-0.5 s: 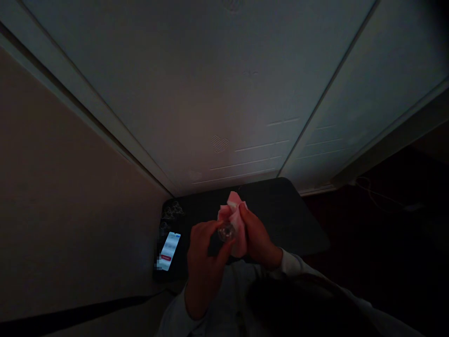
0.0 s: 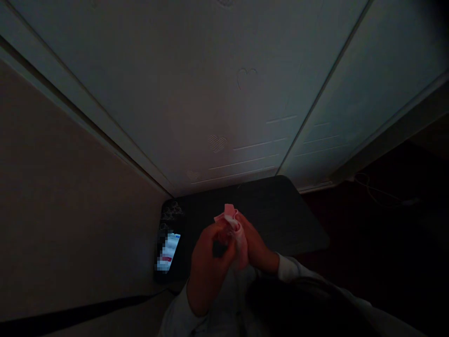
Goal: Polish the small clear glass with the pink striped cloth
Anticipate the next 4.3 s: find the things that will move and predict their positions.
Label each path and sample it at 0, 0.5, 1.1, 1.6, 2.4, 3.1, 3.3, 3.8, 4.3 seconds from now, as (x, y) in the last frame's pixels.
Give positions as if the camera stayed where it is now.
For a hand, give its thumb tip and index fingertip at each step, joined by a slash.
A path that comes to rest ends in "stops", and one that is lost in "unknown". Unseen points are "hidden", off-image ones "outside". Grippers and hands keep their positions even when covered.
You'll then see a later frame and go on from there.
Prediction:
pink striped cloth: (235, 230) (237, 229) (238, 229) (241, 232) (239, 245) (236, 239) (236, 240) (233, 238) (232, 225)
small clear glass: (224, 235) (229, 238) (233, 245) (237, 250) (229, 244) (226, 239) (228, 241) (222, 236) (220, 233)
left hand: (228, 239)/(225, 228) (232, 240)/(232, 234) (244, 254)/(249, 248) (239, 253)/(241, 243) (230, 249)/(226, 238) (231, 244)/(227, 230) (233, 247)/(231, 237) (222, 238)/(216, 233) (225, 239)/(216, 229)
right hand: (237, 215)/(223, 219) (236, 222)/(226, 219) (229, 221)/(223, 225) (227, 227)/(228, 224) (235, 267)/(231, 253) (228, 250)/(230, 252) (229, 248)/(230, 251) (224, 242)/(223, 236) (235, 224)/(233, 205)

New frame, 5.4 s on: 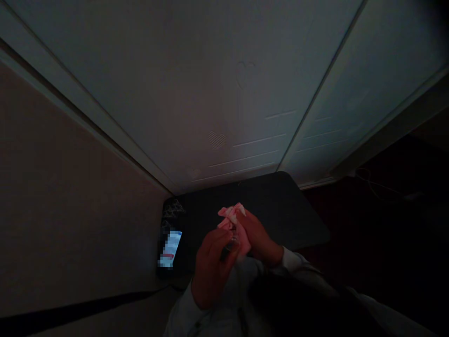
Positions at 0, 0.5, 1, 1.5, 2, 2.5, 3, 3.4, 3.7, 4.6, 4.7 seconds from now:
pink striped cloth: (236, 226) (238, 229) (233, 235) (234, 222) (230, 225) (234, 223) (236, 220) (231, 226) (229, 225) (244, 225) (245, 225)
small clear glass: (232, 239) (231, 236) (216, 229) (222, 225) (223, 227) (225, 230) (227, 232) hidden hidden (233, 233) (234, 234)
left hand: (235, 245)/(235, 236) (231, 245)/(228, 235) (206, 225)/(201, 219) (220, 229)/(218, 224) (225, 237)/(227, 229) (231, 243)/(231, 239) (229, 241)/(226, 236) (228, 237)/(223, 232) (230, 239)/(224, 234) (235, 243)/(231, 236) (233, 242)/(229, 236)
right hand: (236, 206)/(223, 212) (234, 208)/(226, 219) (232, 213)/(223, 219) (244, 203)/(230, 201) (226, 218)/(221, 212) (232, 213)/(227, 217) (240, 206)/(234, 203) (230, 216)/(221, 218) (226, 222)/(221, 223) (238, 203)/(237, 210) (238, 203)/(240, 211)

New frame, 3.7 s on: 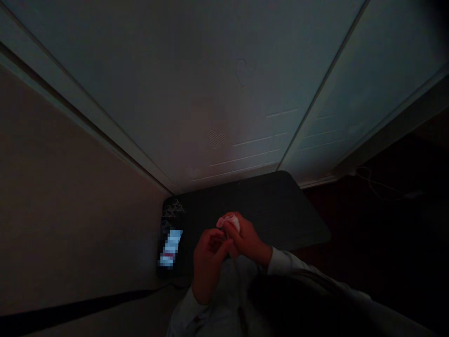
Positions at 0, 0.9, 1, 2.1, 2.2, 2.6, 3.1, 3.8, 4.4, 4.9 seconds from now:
pink striped cloth: (229, 226) (244, 226) (245, 226) (235, 225) (235, 225) (238, 223) (239, 226) (238, 227) (228, 233) (231, 229)
small clear glass: hidden (233, 234) (234, 234) (230, 236) (230, 237) (234, 235) (235, 231) (228, 235) (220, 232) hidden
left hand: (230, 240)/(224, 235) (235, 244)/(230, 237) (233, 243)/(229, 237) (232, 246)/(230, 241) (233, 246)/(231, 241) (240, 246)/(233, 246) (235, 242)/(229, 243) (231, 241)/(226, 234) (223, 234)/(223, 234) (232, 240)/(228, 240)
right hand: (226, 222)/(220, 223) (238, 204)/(237, 211) (238, 203)/(240, 212) (228, 215)/(223, 219) (228, 216)/(223, 221) (237, 207)/(227, 215) (240, 208)/(231, 212) (233, 215)/(231, 223) (230, 228)/(220, 225) (229, 223)/(224, 226)

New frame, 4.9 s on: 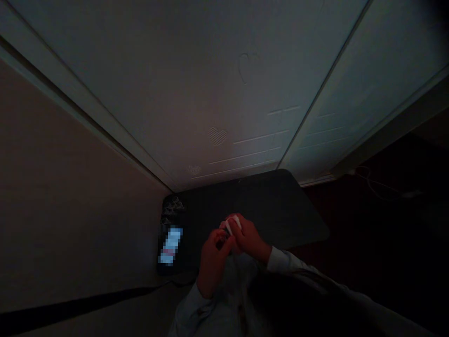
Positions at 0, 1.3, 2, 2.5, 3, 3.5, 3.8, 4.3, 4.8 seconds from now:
pink striped cloth: (232, 227) (244, 226) (238, 229) (233, 232) (232, 234) (229, 231) (230, 229) (235, 226) (235, 229)
small clear glass: hidden (238, 232) hidden hidden (226, 236) (226, 237) (220, 231) (225, 236) (229, 241)
left hand: (233, 238)/(229, 237) (239, 246)/(236, 244) (224, 237)/(229, 232) (213, 234)/(218, 230) (230, 238)/(227, 231) (229, 240)/(225, 232) (218, 234)/(214, 229) (227, 244)/(225, 233) (229, 250)/(230, 240)
right hand: (230, 220)/(225, 223) (237, 206)/(230, 215) unknown

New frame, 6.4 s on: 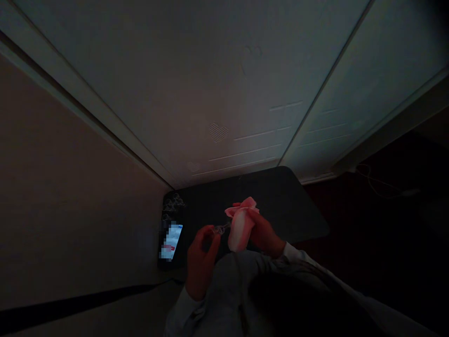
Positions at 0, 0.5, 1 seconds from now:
pink striped cloth: (241, 222) (236, 233) (232, 231)
small clear glass: (221, 229) (226, 238) (218, 221)
left hand: (217, 234)/(214, 227) (229, 244)/(228, 231) (217, 225)/(213, 212)
right hand: (247, 208)/(235, 206) (233, 211)/(228, 222) (227, 207)/(222, 206)

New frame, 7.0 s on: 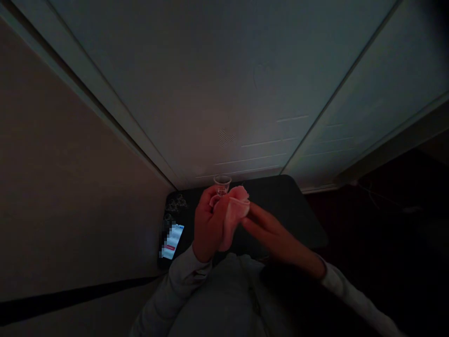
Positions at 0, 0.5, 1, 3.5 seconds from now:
pink striped cloth: (234, 211) (243, 216) (250, 208) (256, 224)
small clear glass: (221, 188) (232, 191) (239, 189) (241, 212)
left hand: (225, 197)/(225, 190) (235, 202)/(235, 192) (238, 200)/(242, 188) (248, 221)/(245, 212)
right hand: (243, 219)/(232, 208) (236, 214)/(230, 200) (236, 206)/(234, 198) (260, 216)/(240, 201)

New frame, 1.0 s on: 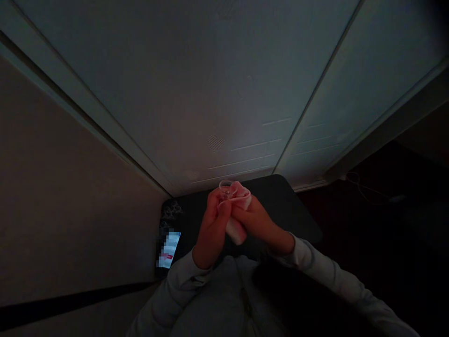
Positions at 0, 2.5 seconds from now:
pink striped cloth: (238, 208) (243, 223)
small clear glass: (227, 191) (231, 213)
left hand: (226, 201)/(230, 190) (238, 221)/(234, 212)
right hand: (225, 207)/(223, 200) (246, 215)/(229, 202)

